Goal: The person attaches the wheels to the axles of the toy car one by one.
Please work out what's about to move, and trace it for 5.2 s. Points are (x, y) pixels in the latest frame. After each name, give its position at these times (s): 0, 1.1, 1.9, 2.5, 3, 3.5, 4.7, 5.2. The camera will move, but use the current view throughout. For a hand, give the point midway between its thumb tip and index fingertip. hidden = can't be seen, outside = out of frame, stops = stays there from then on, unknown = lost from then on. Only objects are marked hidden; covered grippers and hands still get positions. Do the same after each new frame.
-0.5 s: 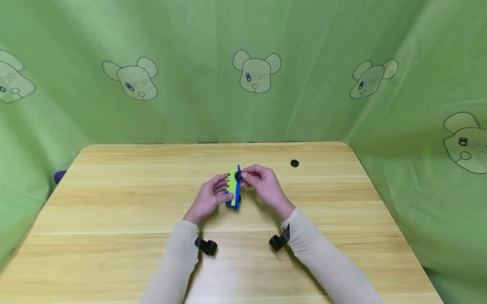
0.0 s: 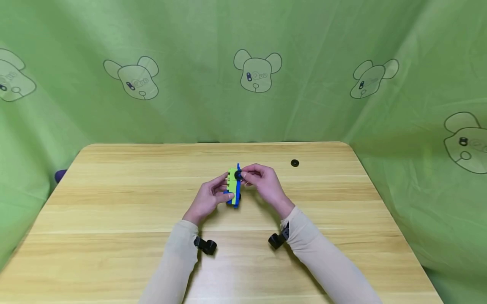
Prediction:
black toy wheel: (294, 163) (294, 163) (294, 163) (294, 163) (294, 162) (294, 163) (288, 170) (282, 176)
right hand: (254, 172) (271, 172) (302, 164) (308, 160) (305, 162) (303, 163) (299, 171) (294, 176)

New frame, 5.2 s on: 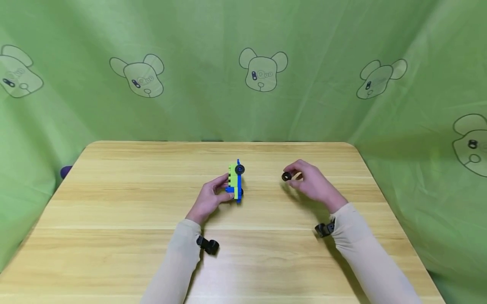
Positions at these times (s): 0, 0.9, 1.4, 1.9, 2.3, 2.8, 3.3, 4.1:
black toy wheel: (286, 177) (274, 185) (267, 187) (262, 191) (259, 193) (252, 194) (247, 194) (244, 194)
right hand: (298, 176) (285, 185) (278, 187) (274, 192) (270, 193) (263, 195) (259, 195) (255, 195)

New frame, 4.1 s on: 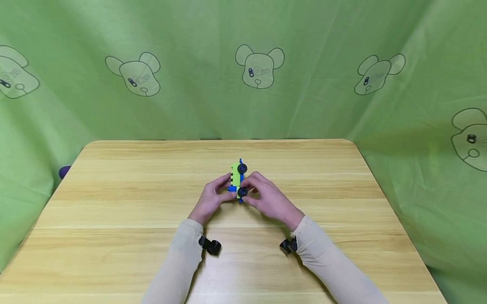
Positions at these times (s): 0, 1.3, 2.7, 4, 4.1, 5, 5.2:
black toy wheel: (242, 168) (241, 166) (247, 173) (249, 193) (249, 194) (249, 191) (248, 189)
black toy wheel: (242, 192) (240, 190) (242, 196) (226, 199) (225, 198) (226, 190) (226, 189)
left hand: (246, 183) (247, 180) (248, 181) (245, 184) (244, 182) (237, 178) (237, 176)
right hand: (254, 193) (256, 186) (260, 178) (261, 180) stops

